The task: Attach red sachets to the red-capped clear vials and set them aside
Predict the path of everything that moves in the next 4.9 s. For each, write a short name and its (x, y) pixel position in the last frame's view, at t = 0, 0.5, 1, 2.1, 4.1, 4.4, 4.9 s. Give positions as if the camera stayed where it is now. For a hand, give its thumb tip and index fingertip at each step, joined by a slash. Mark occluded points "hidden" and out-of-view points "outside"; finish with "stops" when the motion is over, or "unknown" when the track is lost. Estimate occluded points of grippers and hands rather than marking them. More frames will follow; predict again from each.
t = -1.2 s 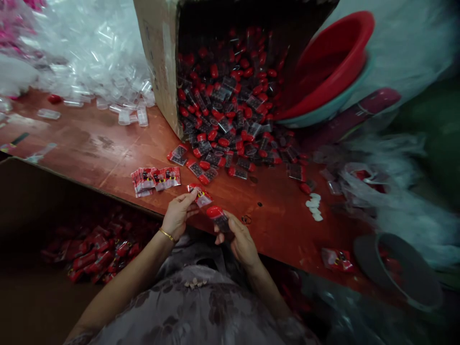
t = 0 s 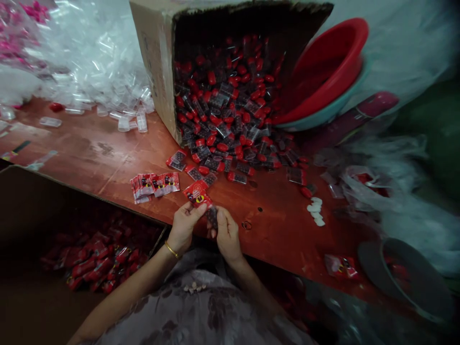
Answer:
red-capped clear vial: (195, 174) (195, 174) (195, 174) (195, 174) (193, 172) (205, 181) hidden
left hand: (208, 205)/(205, 204) (208, 205)/(210, 212) (216, 209)/(219, 206) (216, 205)/(217, 202) unknown
right hand: (219, 211)/(209, 213) (219, 214)/(211, 210) (219, 216)/(210, 213) (219, 210)/(212, 205) (195, 183)/(192, 171) (206, 183)/(205, 174) (183, 171)/(177, 166)

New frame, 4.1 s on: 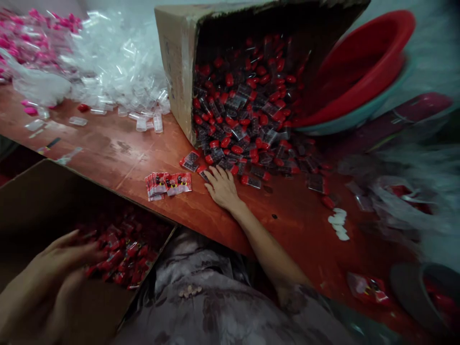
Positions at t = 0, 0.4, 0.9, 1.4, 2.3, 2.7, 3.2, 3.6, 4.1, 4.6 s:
red printed sachet: hidden hidden hidden hidden hidden hidden (208, 182) (217, 182) (219, 186) (225, 191)
red-capped clear vial: (190, 161) (190, 161) (196, 166) (222, 172) hidden hidden hidden hidden hidden hidden
red-capped clear vial: (206, 173) (219, 183) hidden hidden hidden hidden hidden hidden hidden hidden
right hand: (208, 184)/(205, 172) (219, 186)/(218, 176) (196, 172)/(191, 166) (222, 189)/(220, 179) (208, 207)/(203, 207) (208, 207)/(202, 207) (209, 188)/(204, 188) (219, 190)/(213, 199) (224, 188)/(219, 199) (226, 198)/(221, 207)

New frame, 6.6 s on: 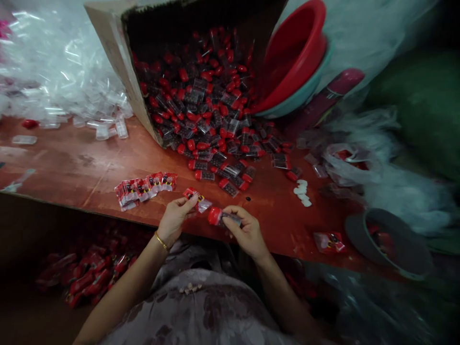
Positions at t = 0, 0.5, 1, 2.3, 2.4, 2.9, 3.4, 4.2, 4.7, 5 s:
red printed sachet: (197, 200) (197, 202) (197, 198) (190, 196) (190, 195) (188, 196) (188, 198) (184, 213) (186, 212) (188, 212)
red-capped clear vial: (224, 218) (217, 216) (215, 209) (208, 205) (208, 204) (207, 206) (218, 210) (220, 203) (227, 206) (225, 208)
left hand: (199, 196)/(198, 202) (202, 201)/(202, 202) (209, 209)/(207, 203) (204, 202)/(204, 203) (204, 203)/(204, 202) (195, 195)/(196, 198) (193, 196)/(191, 198) (186, 212)/(185, 214) (188, 208)/(189, 212) (188, 208)/(189, 213)
right hand: (224, 217)/(221, 216) (217, 215)/(216, 214) (213, 208)/(212, 206) (208, 207)/(208, 204) (207, 207)/(207, 203) (205, 205)/(207, 203) (215, 206)/(217, 207) (207, 205)/(204, 202) (222, 215)/(230, 201) (222, 213)/(227, 203)

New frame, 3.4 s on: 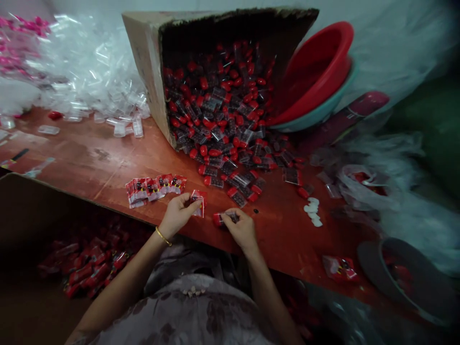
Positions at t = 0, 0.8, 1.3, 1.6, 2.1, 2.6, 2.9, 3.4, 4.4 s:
red printed sachet: (198, 202) (192, 217) (194, 217) (196, 217) (197, 217) (200, 219) (199, 220) (197, 220) (188, 216)
red-capped clear vial: (225, 218) (228, 212) (234, 215) (231, 217) (226, 220) (222, 226) (218, 231) (217, 231) (213, 231)
left hand: (203, 201)/(200, 203) (194, 217)/(192, 218) (197, 213)/(196, 217) (197, 213)/(196, 217) (195, 209)/(196, 213) (195, 209)/(199, 215) (196, 212)/(196, 217) (193, 213)/(195, 214) (200, 220)/(191, 204)
right hand: (222, 214)/(224, 215) (215, 212)/(212, 208) (229, 224)/(238, 210) (229, 222)/(234, 212) (228, 225)/(224, 220) (223, 231)/(219, 227) (219, 232)/(213, 230) (216, 234)/(213, 231) (209, 235)/(207, 227)

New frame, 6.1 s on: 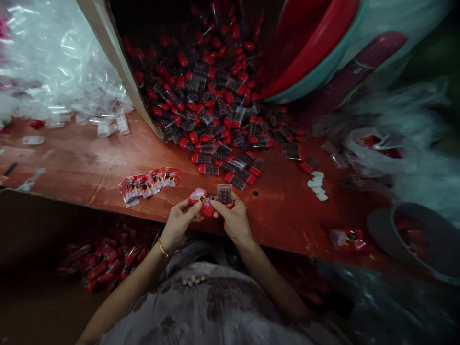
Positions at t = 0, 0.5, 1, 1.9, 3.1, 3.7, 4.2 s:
red printed sachet: (202, 201) (196, 200) (198, 202) (187, 194) (116, 239) hidden hidden
red-capped clear vial: (225, 196) (222, 214) (217, 218) (203, 210) hidden hidden hidden
red printed sachet: hidden hidden hidden hidden (170, 177) (173, 177) (191, 184)
red-capped clear vial: (235, 180) (235, 180) (235, 180) (235, 180) (232, 179) (219, 189) (220, 189)
left hand: (204, 203)/(203, 204) (193, 195)/(195, 201) (195, 200)/(196, 202) (198, 200)/(194, 197) (127, 252)/(124, 251) (172, 180)/(176, 175) (185, 189)/(188, 180)
right hand: (209, 200)/(216, 199) (222, 215)/(219, 211) (212, 220)/(211, 216) (209, 216)/(206, 212) (224, 188)/(224, 178) (221, 194)/(217, 186) (197, 194)/(194, 187)

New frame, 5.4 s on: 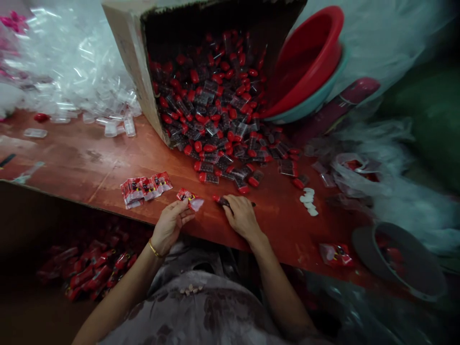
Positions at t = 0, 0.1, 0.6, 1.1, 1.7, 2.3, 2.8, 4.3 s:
red printed sachet: (190, 199) (191, 200) (197, 208) (193, 202) (191, 197) (132, 220) hidden hidden
red-capped clear vial: (222, 201) (223, 207) (215, 224) (210, 211) (204, 203) (134, 221) hidden hidden
red printed sachet: (164, 181) (164, 181) (164, 181) (164, 181) (164, 181) (164, 181) (162, 182) (193, 202)
red-capped clear vial: hidden hidden hidden (241, 185) (241, 185) (229, 191) (219, 195) (222, 196)
left hand: (190, 200)/(188, 204) (192, 201)/(190, 204) (198, 210)/(201, 207) (206, 212)/(202, 207) (203, 206)/(204, 205) (141, 230)/(146, 230) (159, 189)/(159, 180) (194, 199)/(191, 198)
right hand: (227, 207)/(223, 199) (228, 211)/(221, 207) (219, 218)/(215, 223) (214, 213)/(207, 211) (209, 211)/(208, 210) (224, 192)/(226, 187) (223, 205)/(216, 198) (214, 198)/(218, 192)

